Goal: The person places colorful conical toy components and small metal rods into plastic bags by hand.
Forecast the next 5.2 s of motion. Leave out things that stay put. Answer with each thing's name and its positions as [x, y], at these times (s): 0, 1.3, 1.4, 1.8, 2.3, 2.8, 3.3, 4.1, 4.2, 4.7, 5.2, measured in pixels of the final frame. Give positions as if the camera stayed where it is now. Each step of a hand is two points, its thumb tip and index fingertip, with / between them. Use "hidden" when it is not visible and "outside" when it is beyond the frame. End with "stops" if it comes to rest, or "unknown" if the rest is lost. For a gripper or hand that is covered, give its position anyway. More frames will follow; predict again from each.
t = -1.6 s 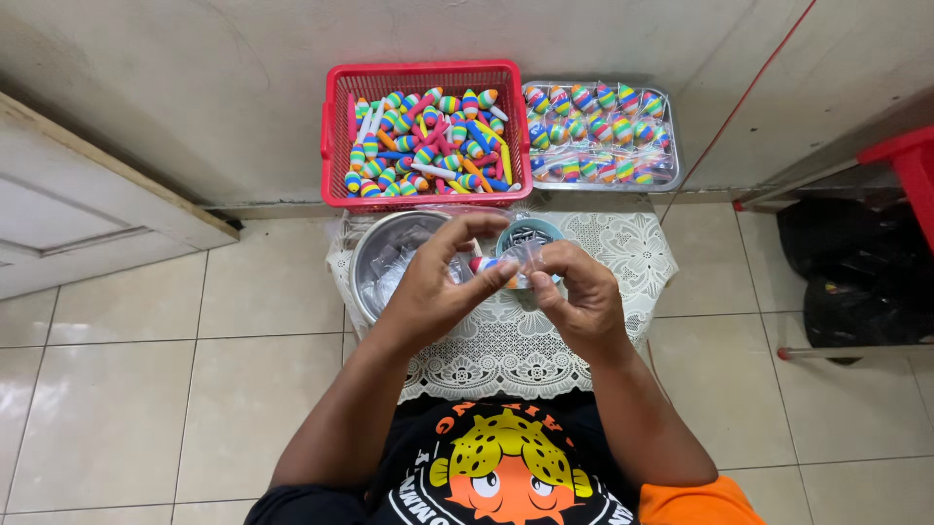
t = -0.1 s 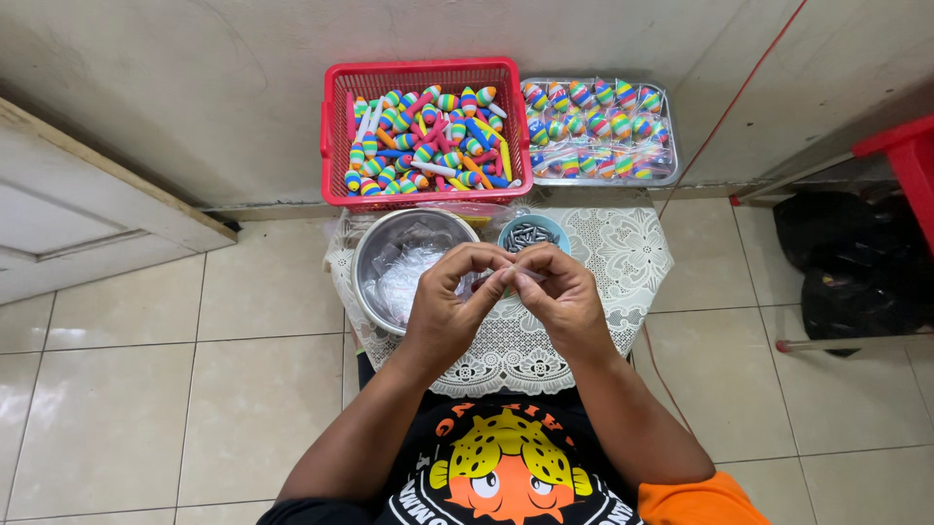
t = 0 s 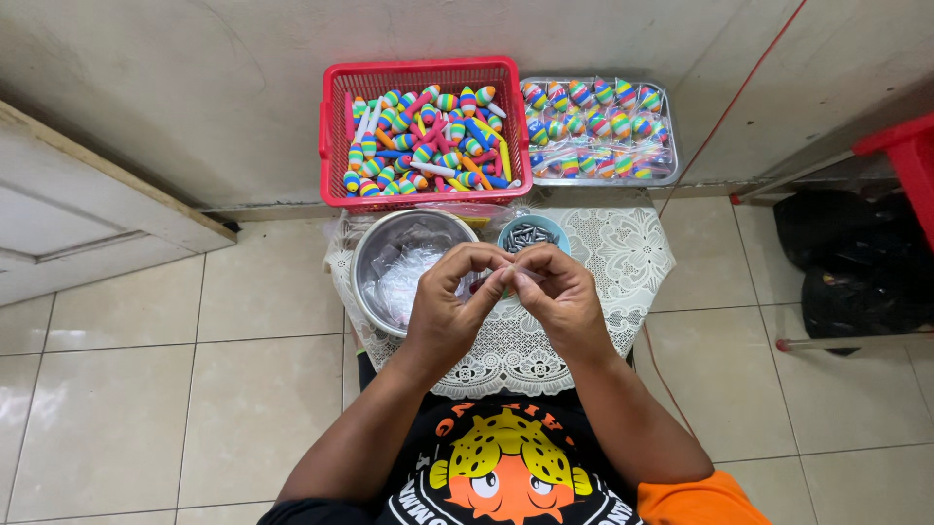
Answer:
rainbow striped toy in a clear bag: [505, 284] [492, 306] [490, 305] [504, 303] [572, 233] [589, 208] [546, 143] [541, 148] stops
left hand: [511, 266]/[511, 268] [481, 285]/[481, 291] [480, 287]/[480, 292] [518, 303]/[516, 303] [502, 296]/[490, 255] [473, 289]/[462, 256] [468, 288]/[457, 256] [465, 291]/[457, 260] [466, 291]/[458, 260] [433, 282]/[422, 253] [434, 288]/[425, 260]
right hand: [515, 275]/[514, 274] [505, 308]/[516, 320] [502, 311]/[516, 322] [504, 311]/[503, 295] [590, 236]/[585, 233] [603, 218]/[603, 210] [542, 168]/[539, 152] [532, 157]/[528, 145] [530, 160]/[529, 147] [551, 151]/[546, 140] [525, 144]/[526, 141]

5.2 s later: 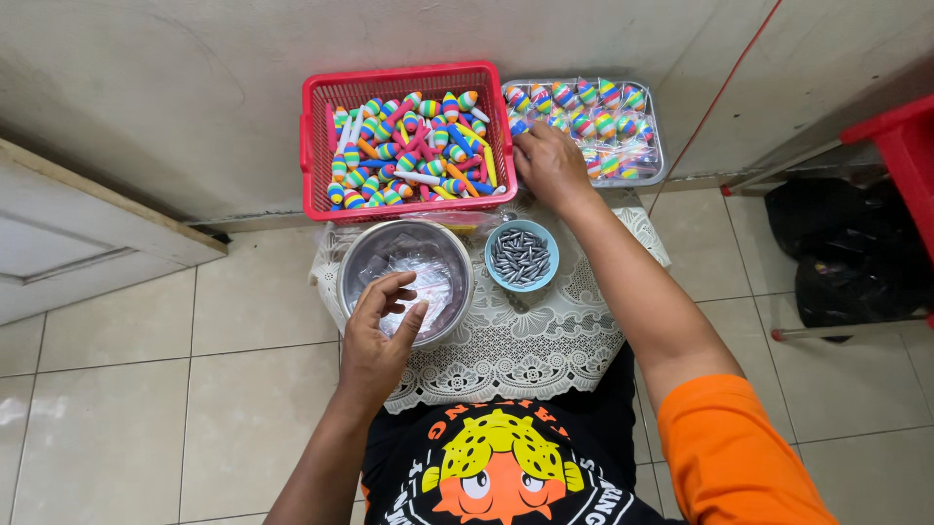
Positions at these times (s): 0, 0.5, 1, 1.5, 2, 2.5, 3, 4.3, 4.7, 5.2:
small clear zip bag: hidden hidden hidden [408, 284] [407, 272] [441, 279] [441, 257] [442, 282] stops
left hand: [423, 305]/[414, 276] [365, 281]/[362, 280] [419, 308]/[405, 273] [415, 284]/[407, 282] [417, 269]/[398, 279] [443, 281]/[434, 285] [435, 275]/[437, 276] [426, 281]/[431, 277] [418, 276]/[425, 281] [410, 278]/[428, 283]
right hand: [511, 151]/[513, 147] [574, 143]/[566, 145] [597, 263]/[585, 263] [591, 274]/[578, 273] [579, 272]/[562, 270] [445, 275]/[441, 273] [475, 249]/[474, 246] [472, 273]/[465, 268] [476, 274]/[465, 263] [475, 279]/[474, 270]

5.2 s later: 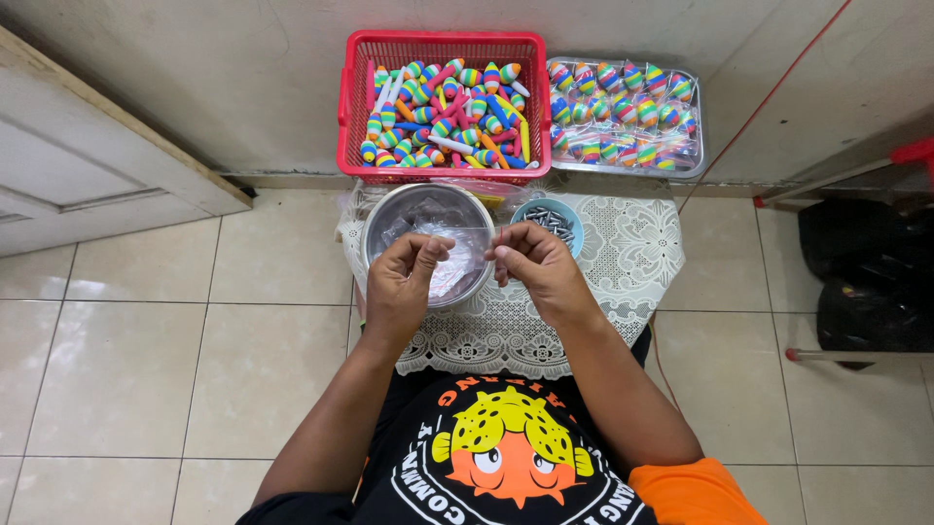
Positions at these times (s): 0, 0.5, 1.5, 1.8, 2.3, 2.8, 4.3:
small clear zip bag: [464, 248] [471, 237] [474, 249] [474, 248] [473, 258] [477, 246] [481, 268]
left hand: [433, 238]/[450, 247] [446, 246]/[422, 212] [497, 261]/[487, 234] [498, 255]/[487, 222] [496, 268]/[493, 227] [454, 239]/[458, 241] [504, 269]/[504, 234]
right hand: [497, 249]/[496, 241] [503, 235]/[502, 240] [546, 233]/[526, 223] [519, 256]/[516, 221] [490, 261]/[477, 248] [501, 258]/[493, 246] [487, 281]/[481, 264]

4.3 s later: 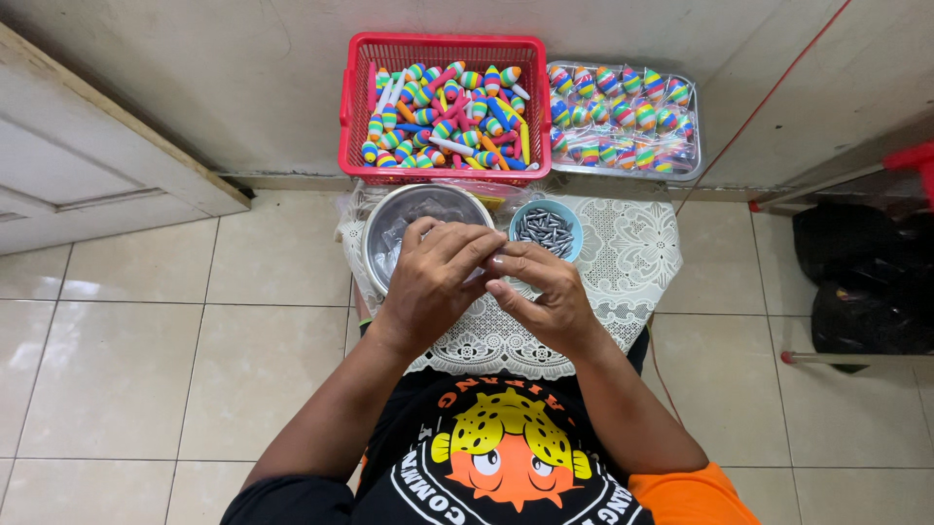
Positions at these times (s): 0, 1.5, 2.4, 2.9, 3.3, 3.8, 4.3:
small clear zip bag: [483, 268] [477, 269] [456, 252] [462, 251] [468, 251] stops
left hand: [506, 270]/[506, 235] [500, 279]/[500, 243] [476, 271]/[463, 231] [478, 268]/[467, 228] [488, 267]/[478, 231] stops
right hand: [489, 282]/[483, 265] [491, 276]/[475, 264] [559, 214]/[543, 215] [452, 139]/[444, 134] [370, 152]/[364, 140] [388, 159]/[374, 147] [382, 174]/[378, 134]

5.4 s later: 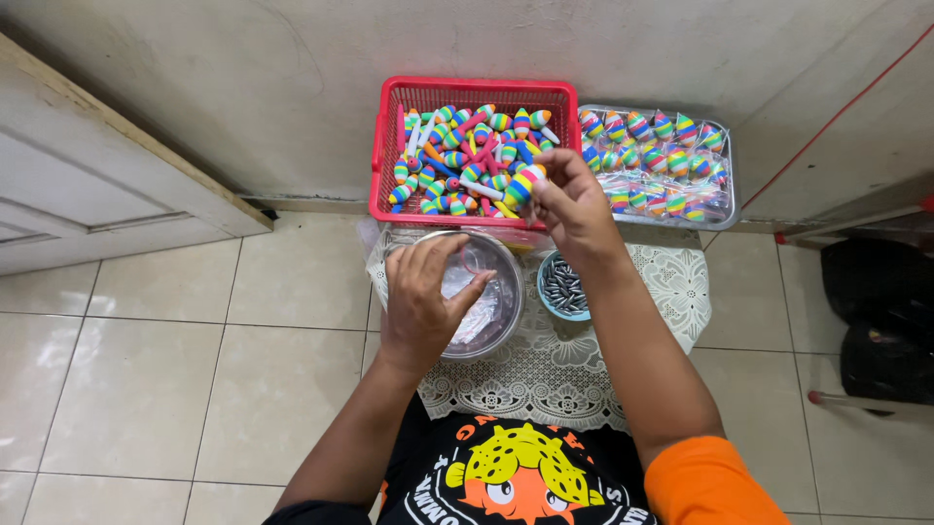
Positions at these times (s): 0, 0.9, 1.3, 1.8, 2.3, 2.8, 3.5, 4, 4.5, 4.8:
small clear zip bag: [470, 262] [517, 282] [524, 286] [536, 286] [525, 281] [523, 284] [543, 299] [544, 298] [543, 296] [543, 288]
rainbow striped conical toy: [524, 185] [534, 267] [541, 275] [534, 289] [513, 280] [508, 282] [535, 315] [539, 308] stops
left hand: [491, 275]/[467, 237] [547, 294]/[534, 249] [554, 297]/[545, 253] [554, 294]/[556, 260] [538, 297]/[516, 249] [544, 296]/[524, 255] [558, 316]/[555, 287] [544, 286]/[546, 288] [538, 280]/[537, 278] [557, 297]/[551, 285]
right hand: [538, 185]/[535, 161] [547, 276]/[558, 251] [541, 294]/[562, 257] [545, 287]/[550, 280] [551, 296]/[548, 302] [546, 306]/[543, 305] [564, 307]/[559, 302] [566, 311]/[564, 307] [562, 303]/[566, 300] [565, 300]/[567, 297]

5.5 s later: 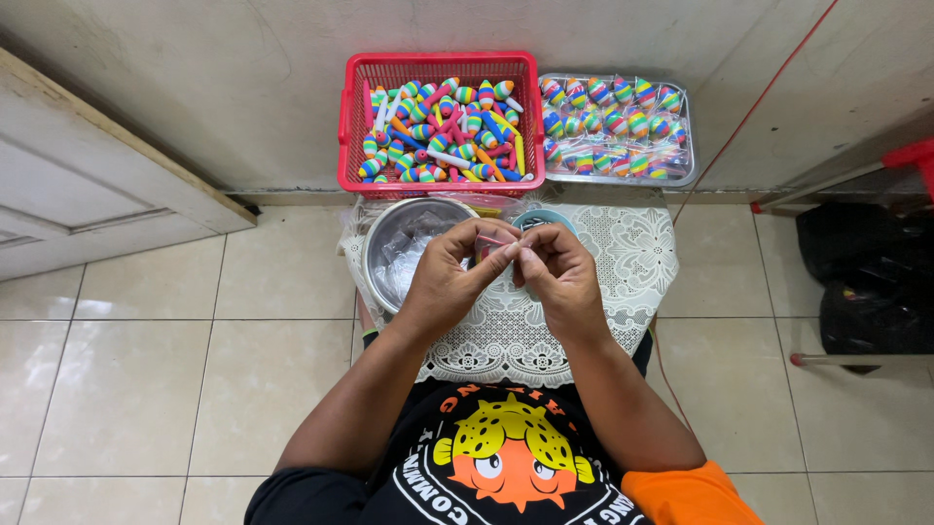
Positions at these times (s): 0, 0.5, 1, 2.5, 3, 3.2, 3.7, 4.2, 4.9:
small clear zip bag: [496, 246] [498, 246] [495, 259] [507, 273] [510, 275] [508, 279] [499, 291] [509, 312] [606, 214]
rainbow striped conical toy: [490, 255] [490, 258] [487, 269] [504, 279] [506, 287] [502, 294] [493, 297] [499, 314] [600, 208]
left hand: [518, 248]/[517, 243] [520, 249]/[519, 247] [515, 259]/[515, 260] [505, 261]/[503, 268] [516, 266]/[519, 269] [515, 270]/[517, 273] [492, 281]/[495, 287] [506, 300]/[509, 308] [479, 274]/[481, 260]
right hand: [521, 252]/[524, 250] [523, 254]/[526, 253] [519, 265]/[520, 262] [525, 276]/[530, 286] [514, 279]/[515, 275] [510, 280]/[510, 282] [509, 299]/[515, 304] [515, 333]/[524, 299] [621, 222]/[626, 225]

